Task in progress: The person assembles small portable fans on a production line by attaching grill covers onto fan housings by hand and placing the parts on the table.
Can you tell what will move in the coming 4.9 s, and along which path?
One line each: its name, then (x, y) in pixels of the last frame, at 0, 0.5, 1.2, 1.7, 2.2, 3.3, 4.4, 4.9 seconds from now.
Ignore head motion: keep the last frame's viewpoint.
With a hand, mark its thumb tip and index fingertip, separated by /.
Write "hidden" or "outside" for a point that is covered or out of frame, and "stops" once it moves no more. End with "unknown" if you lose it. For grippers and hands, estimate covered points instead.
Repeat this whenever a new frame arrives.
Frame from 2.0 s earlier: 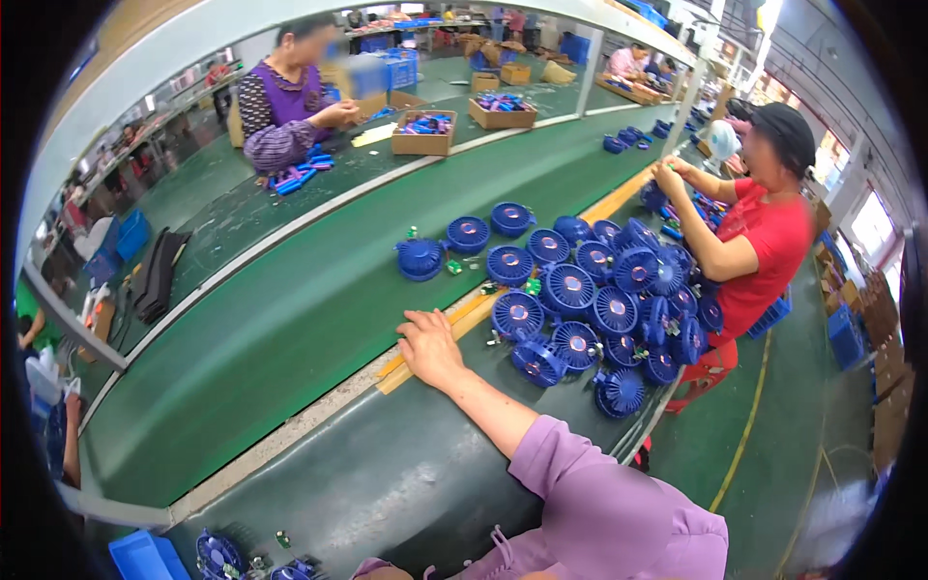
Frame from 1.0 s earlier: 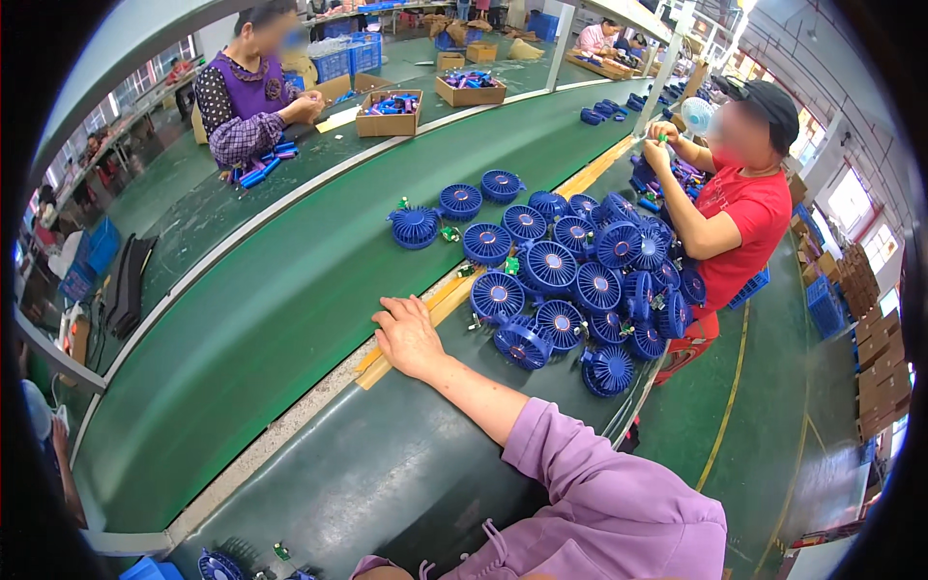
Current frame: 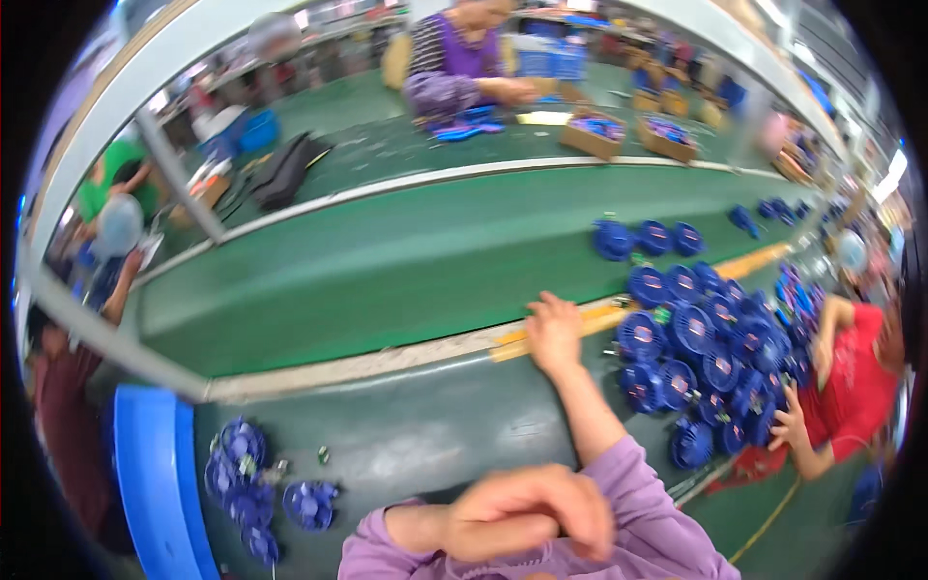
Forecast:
left hand: (545, 525)/(582, 523) outside/(557, 554) outside/(532, 574) outside outside outside/(450, 573) outside outside
right hand: (529, 321)/(532, 306) (546, 315)/(546, 301) stops

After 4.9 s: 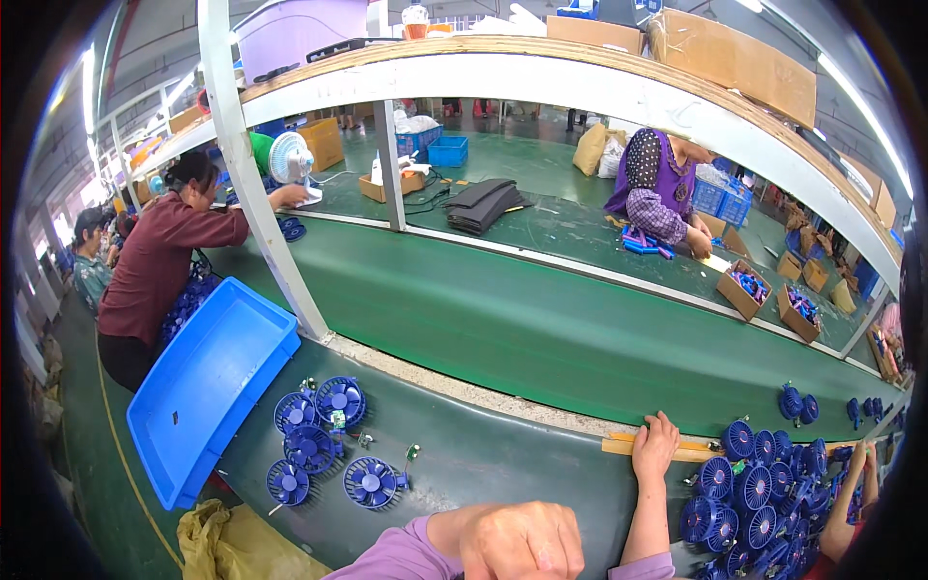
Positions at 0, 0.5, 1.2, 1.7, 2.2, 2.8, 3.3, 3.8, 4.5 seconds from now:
left hand: outside outside outside outside outside outside/(531, 578) outside/(539, 574) stops

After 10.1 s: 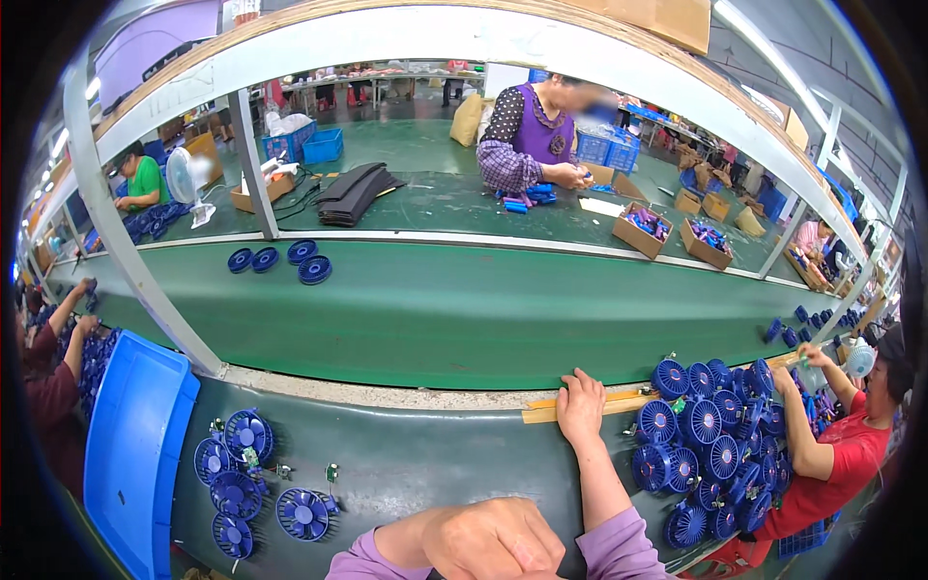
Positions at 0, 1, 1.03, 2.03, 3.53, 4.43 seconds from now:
left hand: outside (585, 465)/(590, 450) (581, 460)/(584, 446) (584, 450)/(581, 437) (559, 460)/(562, 474) (612, 560)/outside
right hand: (561, 392)/(565, 378) (541, 383)/(545, 374) (540, 384)/(544, 374) (557, 366)/(555, 362) (558, 377)/(549, 385) (551, 372)/(543, 383)

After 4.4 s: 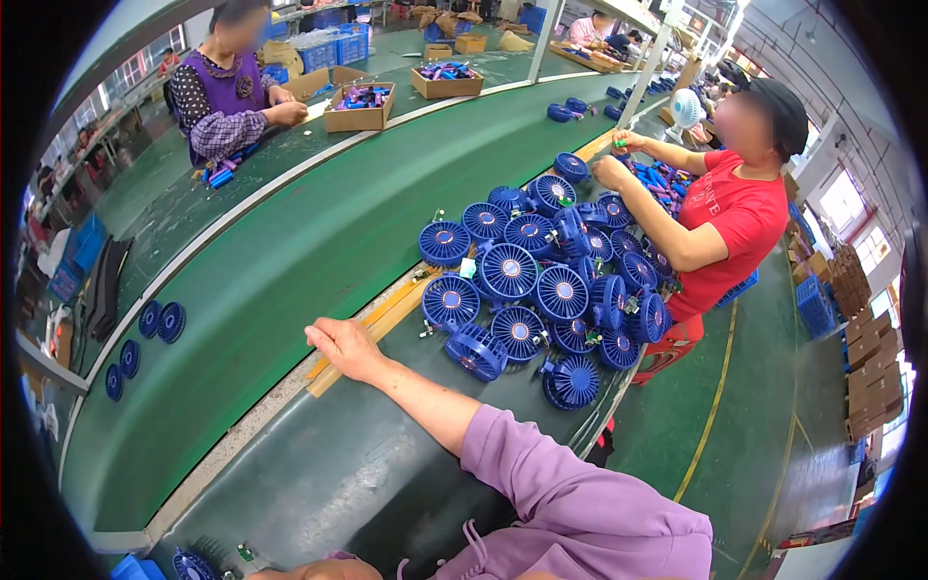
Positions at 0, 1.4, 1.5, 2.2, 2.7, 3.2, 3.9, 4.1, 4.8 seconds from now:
round blue fan grill cover: (171, 322) (171, 322) (171, 322) (171, 322) (183, 295) (179, 265) (153, 312) (145, 297) (142, 345)
round blue fan grill cover: (151, 319) (151, 319) (151, 319) (151, 319) (151, 319) (151, 319) (139, 323) (128, 312) (145, 349)
round blue fan grill cover: (129, 358) (129, 358) (129, 358) (129, 358) (129, 358) (129, 358) (132, 330) (119, 321) (134, 366)
left hand: outside (426, 416)/(416, 406) (425, 418)/(415, 408) (431, 406)/(429, 396) (349, 440)/(345, 428) (352, 447)/(348, 437) (355, 453)/(349, 445) (362, 450)/(354, 441) (357, 438)/(354, 433)
right hand: (308, 330)/(316, 340) (309, 326)/(320, 336) (308, 329)/(319, 340) (322, 319)/(327, 330) (228, 294)/(223, 253) (205, 262)/(210, 226) (182, 321)/(176, 285) (168, 308)/(164, 272) (189, 330)/(170, 297)

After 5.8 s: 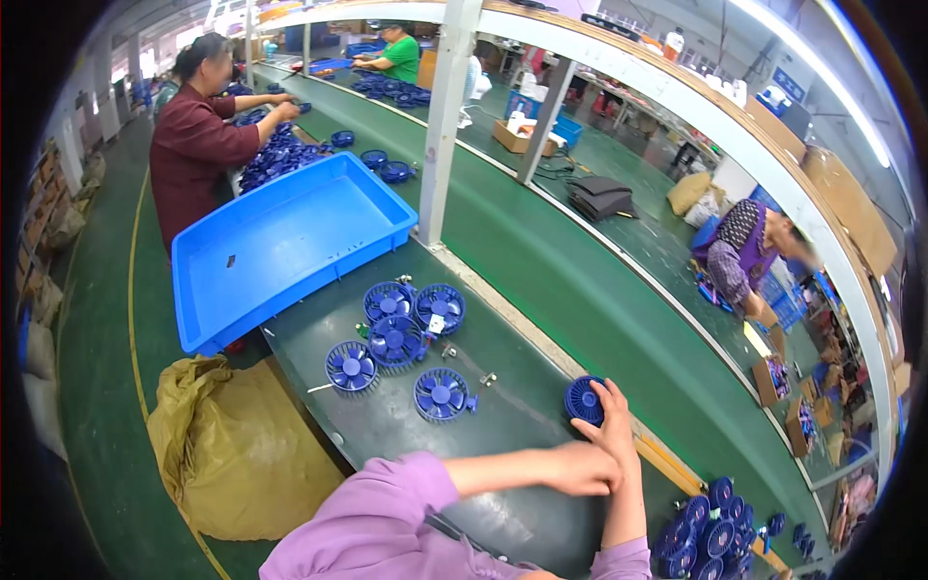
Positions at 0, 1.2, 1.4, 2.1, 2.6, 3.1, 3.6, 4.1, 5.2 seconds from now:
round blue fan grill cover: (586, 400) (625, 412) (628, 410) (660, 396) (690, 426) (705, 440) stops
round blue fan grill cover: (583, 403) (563, 452) stops
round blue fan grill cover: (581, 406) hidden hidden hidden (578, 418) (555, 413) (574, 428) (627, 399) (610, 389)
round blue fan grill cover: (579, 409) hidden hidden hidden (608, 406) (608, 406) (608, 406) hidden hidden
blue fan housing with circuit board: (396, 341) (592, 401) (613, 404) (643, 390) (685, 425) (704, 442) stops
blue fan housing with circuit board: (441, 394) (441, 394) (441, 394) (441, 394) (451, 374) (460, 353) (470, 333) (593, 379) (604, 390)
left hand: (602, 490)/(607, 485) (574, 364)/(593, 365) (591, 365)/(618, 376) (591, 386)/(587, 360) (514, 397)/(520, 371) (436, 373)/(439, 356) (458, 319)/(460, 310) (575, 347)/(596, 351) (610, 396)/(605, 368)
right hand: (574, 423)/(595, 383) (609, 401)/(633, 377) (619, 407)/(630, 379) (588, 397)/(608, 363) (642, 406)/(677, 402) (517, 439)/(539, 411) (553, 426)/(560, 424) (611, 403)/(625, 400) (616, 395)/(608, 362)

